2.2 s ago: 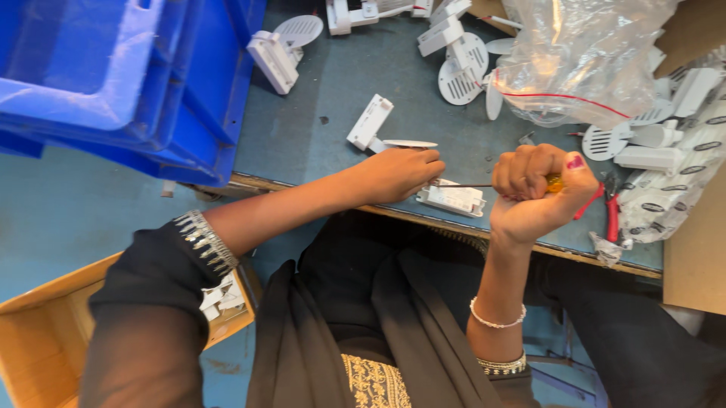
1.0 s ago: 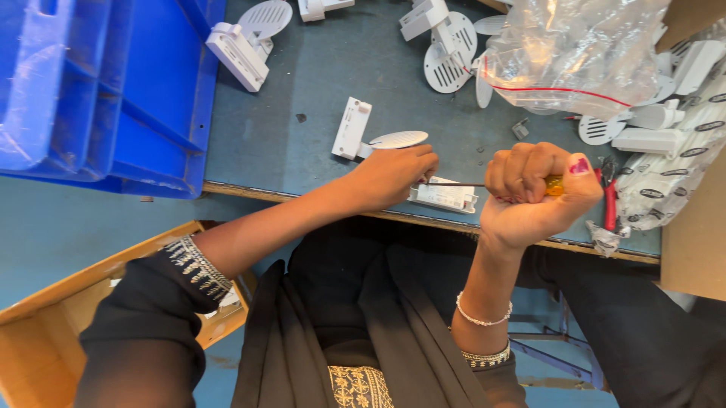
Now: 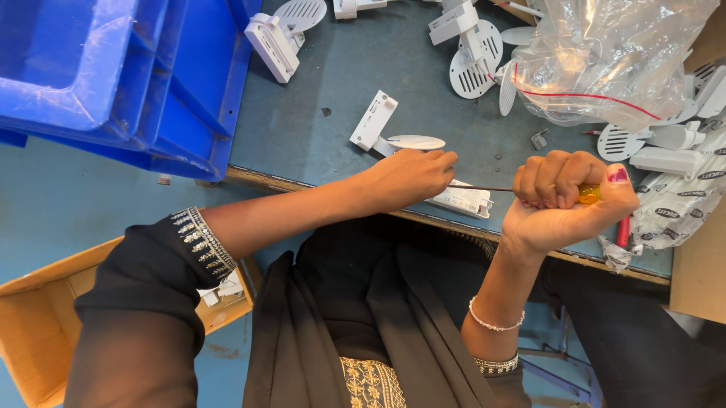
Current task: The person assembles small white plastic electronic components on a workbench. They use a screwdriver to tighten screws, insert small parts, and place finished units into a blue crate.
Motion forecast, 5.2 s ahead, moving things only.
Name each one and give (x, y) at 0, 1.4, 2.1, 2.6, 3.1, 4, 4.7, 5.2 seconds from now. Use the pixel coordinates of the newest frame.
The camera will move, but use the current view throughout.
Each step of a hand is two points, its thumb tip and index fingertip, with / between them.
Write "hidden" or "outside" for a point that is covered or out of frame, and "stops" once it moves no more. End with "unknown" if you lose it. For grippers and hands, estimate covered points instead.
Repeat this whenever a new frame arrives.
yellow-handled screwdriver: (515, 189) (500, 194) (507, 193) (497, 190) (501, 186) (513, 172) (583, 195) (499, 163)
left hand: (433, 182)/(431, 178) (432, 177)/(433, 173) (429, 181)/(432, 175) (431, 180)/(433, 174) (433, 180)/(435, 176) (435, 187)/(436, 181) (426, 191)/(440, 181) (414, 196)/(424, 178)
right hand: (625, 175)/(567, 208) (603, 173)/(556, 208) (613, 172)/(565, 207) (602, 165)/(554, 203) (603, 160)/(555, 198) (612, 179)/(566, 212) (698, 239)/(627, 241) (545, 192)/(550, 184)

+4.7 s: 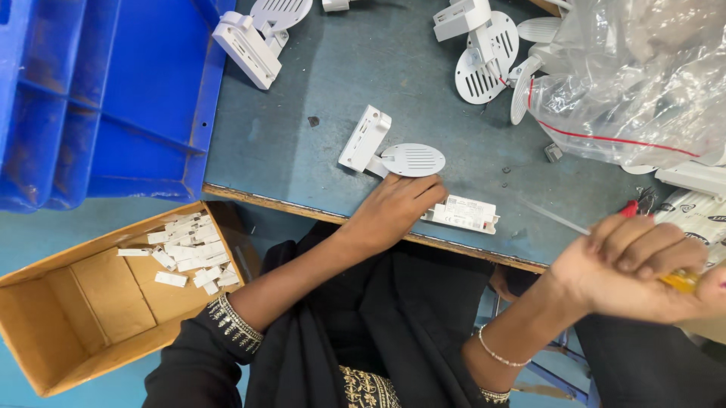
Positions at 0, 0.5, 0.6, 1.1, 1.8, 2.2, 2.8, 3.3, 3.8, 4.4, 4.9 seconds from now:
yellow-handled screwdriver: (601, 239) (506, 178) (483, 168) stops
white rectangular LED driver: (463, 213) (463, 213) (463, 213) (463, 213) (463, 213) (463, 213) (463, 213) (463, 213) (463, 213) (445, 210) (441, 207)
small grey plastic cover: (554, 152) (554, 152) (554, 152) (558, 155) (543, 175) (537, 192) (467, 210) (465, 212) (441, 206) (428, 204) (432, 206)
left hand: (425, 205)/(440, 196) (411, 210)/(423, 192) (411, 208)/(422, 193) (411, 204)/(424, 190) (411, 204)/(423, 189) (412, 203)/(423, 188) stops
right hand: outside/(646, 275) (557, 205)/(563, 196) (546, 196)/(557, 187) (550, 154)/(567, 139) (541, 178)/(554, 156) (533, 191)/(548, 166) (469, 211)/(478, 185) (467, 214)/(477, 188) (441, 208)/(446, 182) (441, 211)/(442, 187) (447, 198)/(442, 185)

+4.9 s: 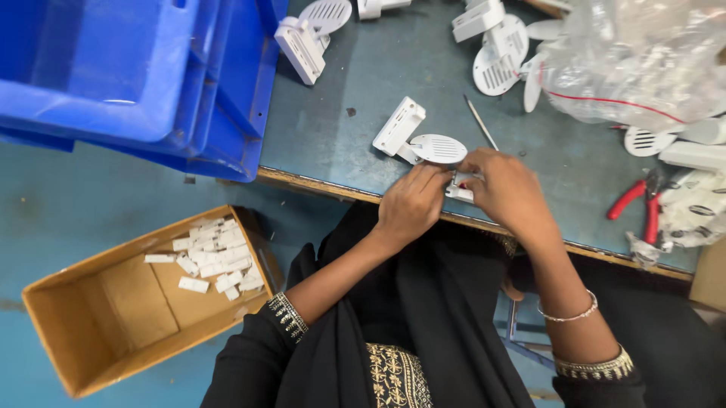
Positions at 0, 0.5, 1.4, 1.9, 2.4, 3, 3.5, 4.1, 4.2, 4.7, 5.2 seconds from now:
white track fixture with slotted disc: (410, 141) (414, 138) (419, 133) (364, 90) outside (81, 57) stops
white rectangular LED driver: (463, 190) (466, 197) (468, 191) (348, 158) outside hidden hidden hidden hidden hidden hidden
white track fixture with slotted disc: (380, 6) (380, 6) (380, 6) (380, 6) (380, 6) (380, 6) outside (376, 118) stops
left hand: (440, 185)/(447, 172) (450, 197)/(458, 177) (451, 190)/(452, 178) (301, 34)/(315, 8) outside (380, 77)/(374, 62) (456, 1)/outside (433, 141)/(431, 129) (432, 148)/(430, 136) (430, 150)/(428, 134) (424, 149)/(424, 140)
right hand: (469, 182)/(463, 170) (458, 206)/(467, 180) (456, 201)/(467, 183) (478, 167)/(469, 169) (465, 171)/(465, 172) (460, 173)/(461, 175) (460, 172)/(462, 175) (484, 156)/(482, 157) (486, 147)/(485, 148) (432, 149)/(432, 133) (437, 137)/(432, 138)

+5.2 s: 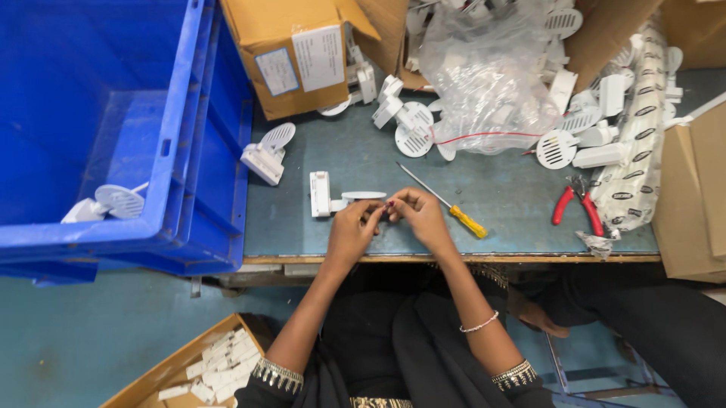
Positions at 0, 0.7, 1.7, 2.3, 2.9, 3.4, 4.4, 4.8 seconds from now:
yellow-handled screwdriver: (444, 202) (444, 202) (444, 202) (444, 202) (444, 202) (444, 202) (444, 202) (513, 186)
white rectangular LED driver: hidden hidden hidden (570, 74) (451, 226) (429, 220) (417, 226) (417, 226)
right hand: (389, 198)/(386, 201) (393, 205)/(394, 205) (600, 155)/(595, 162) (559, 69)/(590, 51) (457, 243)/(474, 213) (437, 238)/(454, 223) (470, 222)/(484, 206) (583, 182)/(586, 187)

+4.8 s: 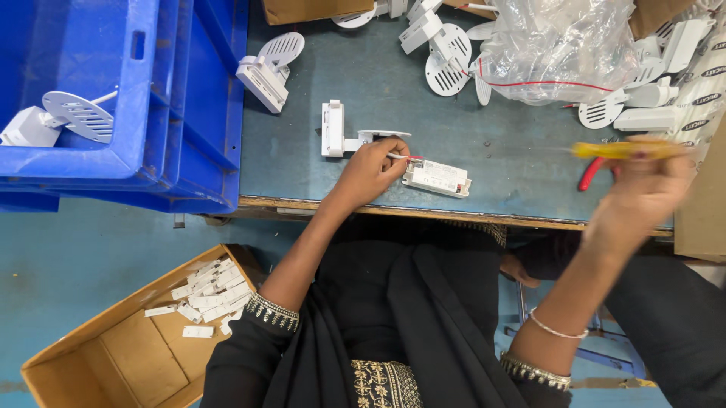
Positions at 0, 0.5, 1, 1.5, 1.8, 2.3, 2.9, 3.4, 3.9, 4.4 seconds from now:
yellow-handled screwdriver: (579, 150) (527, 163) (481, 151) (464, 143) (474, 150) (470, 151) (464, 148) (471, 153) (473, 156) (478, 160)
right hand: (640, 151)/(639, 156) (678, 142)/(593, 187) (599, 114)/(542, 171) (551, 104)/(523, 162) (569, 119)/(533, 174) (558, 121)/(529, 176) (546, 122)/(524, 175) (551, 119)/(529, 169) (557, 117)/(530, 167) (565, 129)/(532, 177)

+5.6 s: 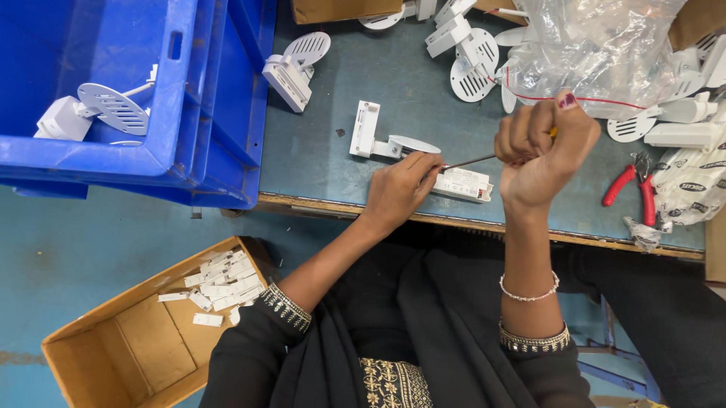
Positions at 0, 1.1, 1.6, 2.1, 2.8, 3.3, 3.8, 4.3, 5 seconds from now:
yellow-handled screwdriver: (497, 154) (494, 159) (503, 162) (506, 163) (520, 161) (561, 178) (541, 178) (541, 157) (541, 157)
clear zip bag with red seal: (590, 57) (590, 57) (590, 57) (590, 57) (590, 57) (590, 57) (590, 57) (599, 46) (600, 17)
left hand: (439, 171)/(438, 161) (433, 174)/(435, 166) (431, 173)/(434, 165) (431, 173)/(433, 164) (430, 169)/(429, 167) (429, 166)/(427, 161) (426, 168)/(427, 161) (413, 167)/(419, 158) (414, 170)/(420, 161)
right hand: (574, 99)/(551, 154) (551, 100)/(538, 150) (562, 104)/(542, 156) (560, 106)/(538, 156) (559, 102)/(536, 153) (649, 147)/(602, 180) (569, 179)/(576, 178) (543, 123)/(557, 100) outside

